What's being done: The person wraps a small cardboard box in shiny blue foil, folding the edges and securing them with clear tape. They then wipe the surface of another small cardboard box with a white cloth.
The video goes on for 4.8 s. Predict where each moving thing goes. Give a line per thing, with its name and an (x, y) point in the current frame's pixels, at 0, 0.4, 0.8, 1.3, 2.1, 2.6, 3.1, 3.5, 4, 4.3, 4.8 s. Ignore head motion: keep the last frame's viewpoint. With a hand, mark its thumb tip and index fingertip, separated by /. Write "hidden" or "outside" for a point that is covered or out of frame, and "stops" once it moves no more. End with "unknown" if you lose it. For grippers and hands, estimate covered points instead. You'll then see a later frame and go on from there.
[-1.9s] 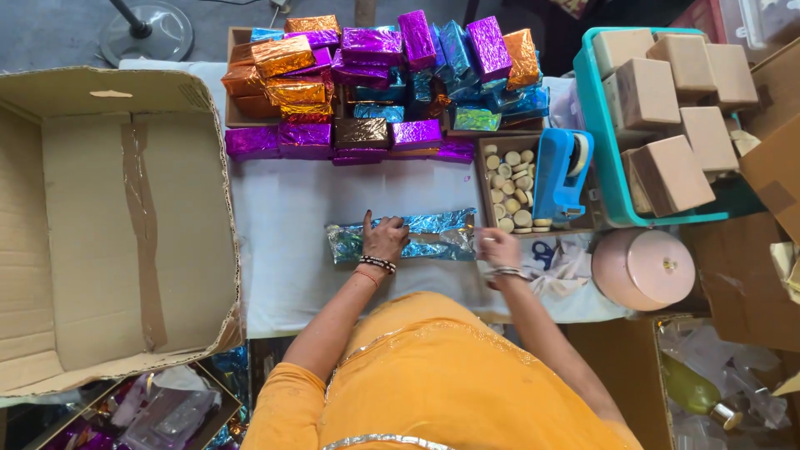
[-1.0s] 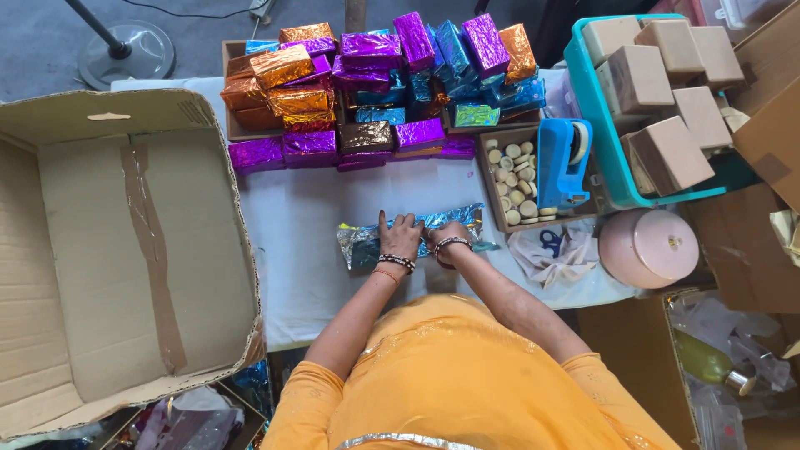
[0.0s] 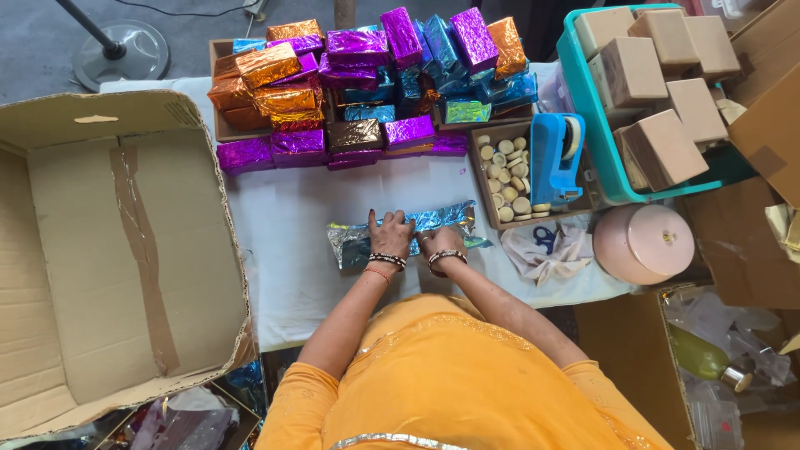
left hand: (410, 233)/(413, 226) (409, 233)/(413, 226) (411, 237)/(412, 226) (406, 243)/(397, 226) (395, 243)/(380, 225) (395, 222)/(384, 208) (395, 235)/(392, 217) (374, 283)/(389, 258) (407, 297)/(415, 283) (381, 285)/(394, 261) (402, 300)/(410, 286)
right hand: (419, 233)/(426, 250) (422, 244)/(436, 252) (439, 258)/(448, 271) (432, 249)/(433, 246) (428, 254)/(430, 231) (434, 232)/(432, 208) (430, 234)/(429, 214) (446, 266)/(447, 250) (445, 286)/(429, 266) (441, 295)/(427, 281) (434, 294)/(424, 279)

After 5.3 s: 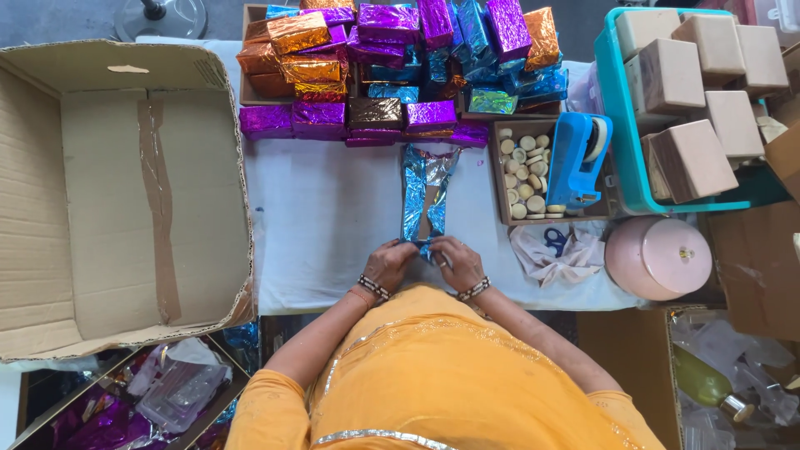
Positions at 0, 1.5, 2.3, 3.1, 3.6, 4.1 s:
left hand: (414, 254)/(415, 252) (411, 205)/(407, 196) (413, 216)/(416, 213) (411, 234)/(409, 230) stops
right hand: (435, 256)/(430, 251) (424, 225)/(448, 201) (431, 226)/(439, 223) (423, 239)/(440, 216) (423, 241)/(440, 221) (428, 245)/(444, 221)

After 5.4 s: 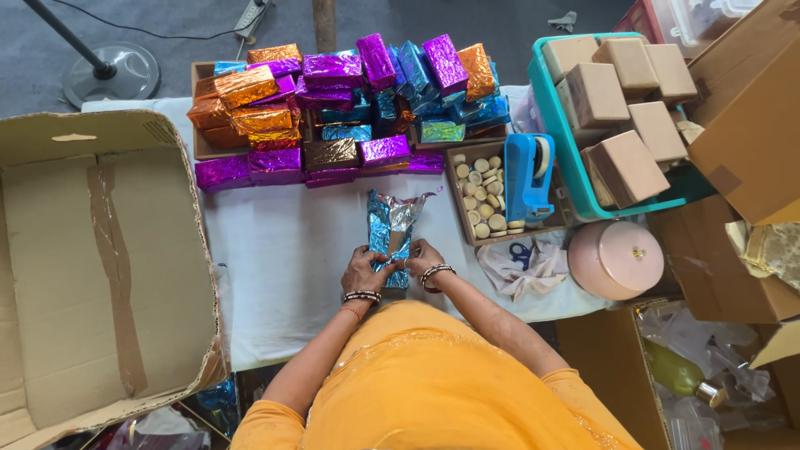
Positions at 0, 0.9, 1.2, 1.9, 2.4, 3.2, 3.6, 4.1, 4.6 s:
piece of clear tape: hidden hidden hidden (543, 221) (540, 224) (538, 226) (542, 242) (448, 241) (391, 256)
right hand: (397, 263)/(410, 248) (552, 194)/(557, 195) (539, 197)/(542, 202) (547, 216)/(547, 221) (542, 222)/(543, 226) (540, 223)/(541, 228) (546, 234)/(547, 240) (455, 244)/(452, 244) (388, 261)/(399, 260)

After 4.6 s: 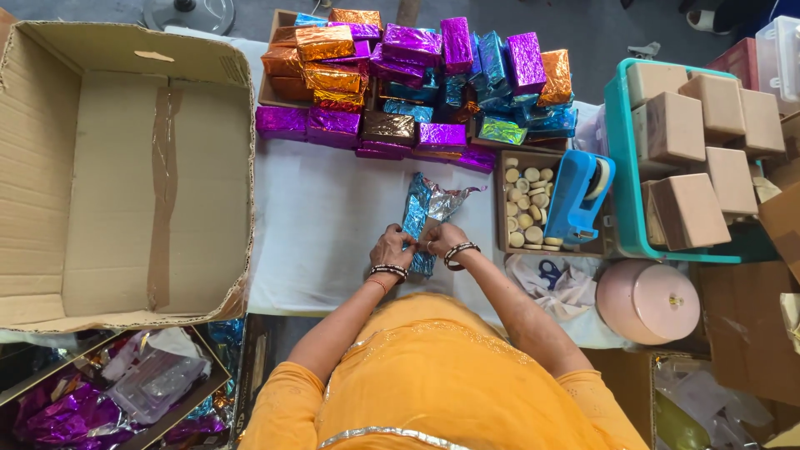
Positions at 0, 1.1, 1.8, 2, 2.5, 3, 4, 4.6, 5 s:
left hand: (416, 247)/(414, 244) (417, 252)/(420, 245) (413, 245)/(404, 222) (410, 233)/(396, 215) (400, 245)/(388, 238) (409, 237)/(403, 225) (429, 225)/(422, 208) (420, 192)/(417, 188) (435, 224)/(427, 181)
right hand: (418, 246)/(429, 248) (427, 250)/(448, 243) (451, 248)/(441, 241) (448, 249)/(441, 241) (452, 244)/(449, 242) (441, 246)/(440, 231) (442, 222)/(442, 218) (429, 249)/(429, 232) (431, 250)/(431, 231)

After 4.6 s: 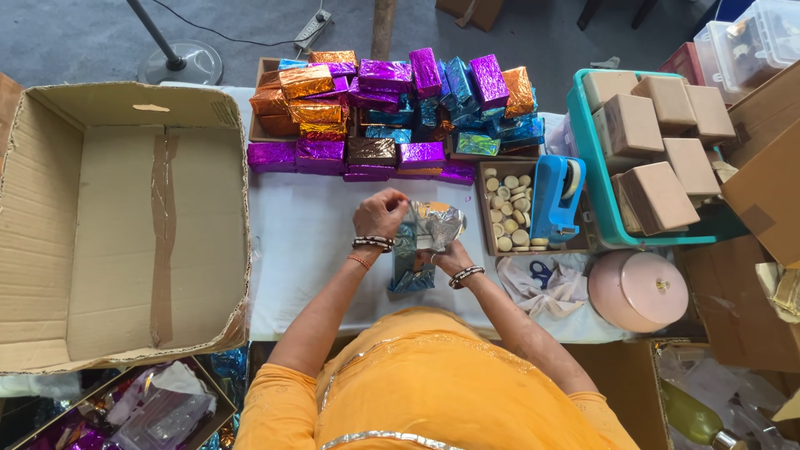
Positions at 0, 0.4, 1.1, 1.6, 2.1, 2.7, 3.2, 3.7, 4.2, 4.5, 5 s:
small box in shiny blue foil: (418, 250) (419, 248) (418, 246) (407, 230) (407, 227) (415, 258) (427, 250) (435, 233) (432, 235) (432, 231) (432, 238)
left hand: (406, 200)/(403, 197) (423, 229)/(412, 189) (372, 219)/(365, 206) (404, 246)/(396, 233) (414, 250)/(410, 241) (404, 259)/(396, 235) (418, 256)/(403, 231) (422, 240)/(420, 231) (407, 257)/(401, 228) (417, 245)/(417, 235) (427, 245)/(421, 237)
right hand: (421, 256)/(420, 240) (423, 257)/(421, 238) (421, 256)/(421, 238) (439, 230)/(444, 214) (442, 237)/(433, 237) (437, 235)/(422, 245) (449, 252)/(443, 252) (439, 251)/(451, 234) (442, 251)/(451, 229) (443, 249)/(446, 234) (440, 249)/(443, 242)

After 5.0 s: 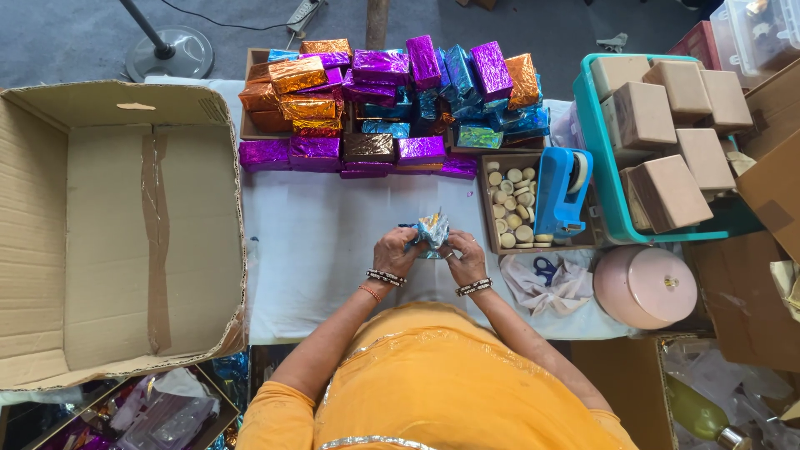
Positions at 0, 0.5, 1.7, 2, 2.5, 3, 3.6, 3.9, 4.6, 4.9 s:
small box in shiny blue foil: (430, 236) (428, 240) (422, 256) (422, 244) (420, 242) (420, 241) (421, 243) (421, 249) (418, 244) (416, 243)
left hand: (425, 243)/(419, 235) (427, 236)/(420, 228) (423, 271)/(409, 253) (421, 264)/(402, 241) (424, 253)/(419, 248) (423, 250)/(421, 245) (423, 251)/(399, 236) (410, 253)/(405, 231) (409, 245)/(405, 247) (417, 259)/(412, 253)
right hand: (439, 247)/(442, 240) (435, 239)/(441, 238) (432, 276)/(441, 252) (431, 268)/(441, 234) (433, 263)/(442, 253) (431, 255)/(442, 243) (430, 255)/(445, 237) (413, 265)/(420, 263) (418, 254)/(423, 246) (421, 251)/(426, 238)

